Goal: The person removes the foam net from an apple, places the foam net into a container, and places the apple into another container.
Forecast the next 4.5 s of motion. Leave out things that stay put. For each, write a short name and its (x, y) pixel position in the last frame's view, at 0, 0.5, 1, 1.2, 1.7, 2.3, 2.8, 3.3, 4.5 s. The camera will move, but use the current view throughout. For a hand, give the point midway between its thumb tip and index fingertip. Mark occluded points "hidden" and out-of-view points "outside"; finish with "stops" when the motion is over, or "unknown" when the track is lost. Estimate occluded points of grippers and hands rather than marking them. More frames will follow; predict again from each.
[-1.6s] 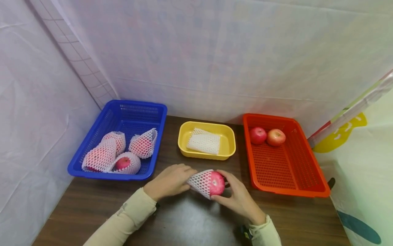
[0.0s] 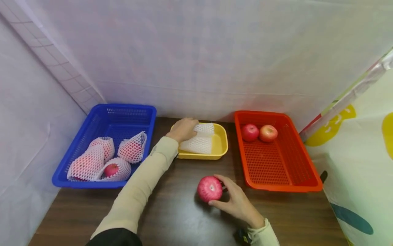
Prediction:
speckled red apple: (209, 189) (208, 189) (206, 189) (205, 189) (205, 186) (248, 147) (251, 139) (251, 143) (253, 147)
left hand: (196, 128) (195, 126) (188, 154) (182, 168) (174, 184) (174, 184) (172, 186) (171, 187) (175, 186)
right hand: (210, 188) (208, 188) (207, 188) (205, 188) (207, 184) (248, 148) (251, 139) (252, 143) (220, 179)

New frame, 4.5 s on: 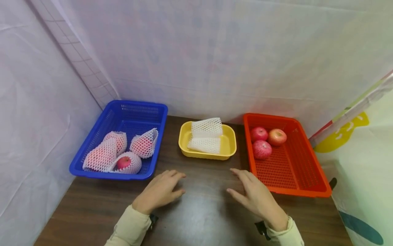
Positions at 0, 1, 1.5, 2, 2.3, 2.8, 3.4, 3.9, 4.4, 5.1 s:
red apple: (98, 158) (98, 158) (104, 155) (105, 154) (105, 151) (106, 137) (167, 152) (194, 183) (196, 188) (199, 189)
white foam net: (101, 156) (101, 156) (108, 151) (108, 150) (107, 148) (110, 135) (172, 152) (198, 184) (200, 190) (203, 191)
left hand: (184, 183) (117, 138) (108, 150) (106, 155) (105, 151) (109, 138) (165, 153) (191, 181) (195, 188) (198, 188)
right hand: (228, 178) (224, 183) (223, 183) (223, 183) (223, 183) (223, 183) (223, 184) (222, 186) stops

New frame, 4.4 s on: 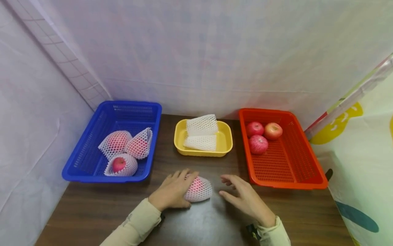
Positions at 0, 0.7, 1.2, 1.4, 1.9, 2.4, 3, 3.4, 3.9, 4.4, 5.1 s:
red apple: (193, 187) (196, 188) (201, 190) (201, 189) (208, 190) (211, 188) (218, 188) (217, 190) stops
white foam net: (198, 189) (201, 190) (204, 192) (204, 191) (212, 193) (209, 191) (199, 176) (202, 137) (211, 119) (210, 134) (204, 132)
left hand: (193, 187) (195, 187) (200, 189) (201, 189) (206, 190) (203, 186) (189, 172) (192, 136) (200, 121) (204, 136) (194, 145)
right hand: (218, 185) (217, 184) (214, 187) (215, 189) (208, 189) (210, 190) (214, 187) stops

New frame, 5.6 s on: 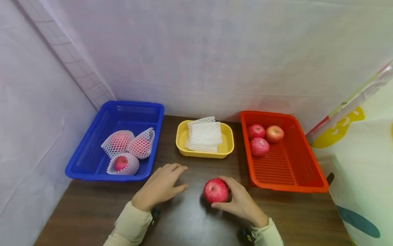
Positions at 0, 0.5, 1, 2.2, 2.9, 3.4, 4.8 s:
red apple: (216, 192) (229, 177) (271, 145) (276, 148) stops
right hand: (213, 190) (227, 176) (268, 145) (275, 143) (251, 163) (232, 180) (225, 184)

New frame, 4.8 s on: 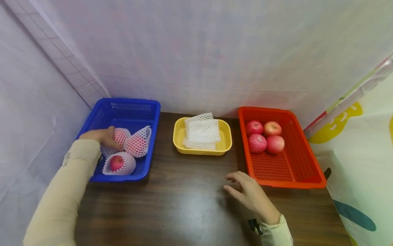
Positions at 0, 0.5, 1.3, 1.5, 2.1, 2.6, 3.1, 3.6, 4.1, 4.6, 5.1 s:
large red apple: (119, 139) (119, 135) (134, 128) (156, 142) (190, 180) (188, 184) (193, 185) (200, 186) (205, 189) (208, 187) (215, 182)
white foam net: (119, 140) (119, 137) (138, 128) (159, 142) (192, 181) (190, 185) (195, 186) (203, 187) (206, 190) (204, 187) (203, 182)
left hand: (117, 138) (117, 135) (135, 129) (157, 143) (188, 179) (190, 184) (195, 185) (202, 185) (205, 188) (200, 183) (193, 179)
right hand: (223, 182) (222, 184) (220, 184) (220, 184) (221, 185) (219, 186) (218, 185) (208, 186) (208, 188) (211, 186) (215, 182)

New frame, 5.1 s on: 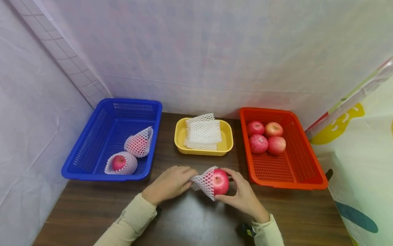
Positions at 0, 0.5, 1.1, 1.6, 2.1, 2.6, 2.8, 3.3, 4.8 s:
large red apple: (217, 182) (232, 175) (242, 173) (243, 176) (244, 177) (242, 176) (242, 176) (239, 176) (265, 152)
white foam net: (204, 182) (206, 176) (194, 144) (210, 113) (212, 135) (211, 134) stops
left hand: (194, 179) (191, 174) (182, 144) (197, 114) (202, 135) (202, 136) (199, 136) (186, 152) (179, 173)
right hand: (216, 183) (232, 175) (243, 174) (244, 176) (245, 177) (244, 176) (243, 176) (240, 176) (263, 153)

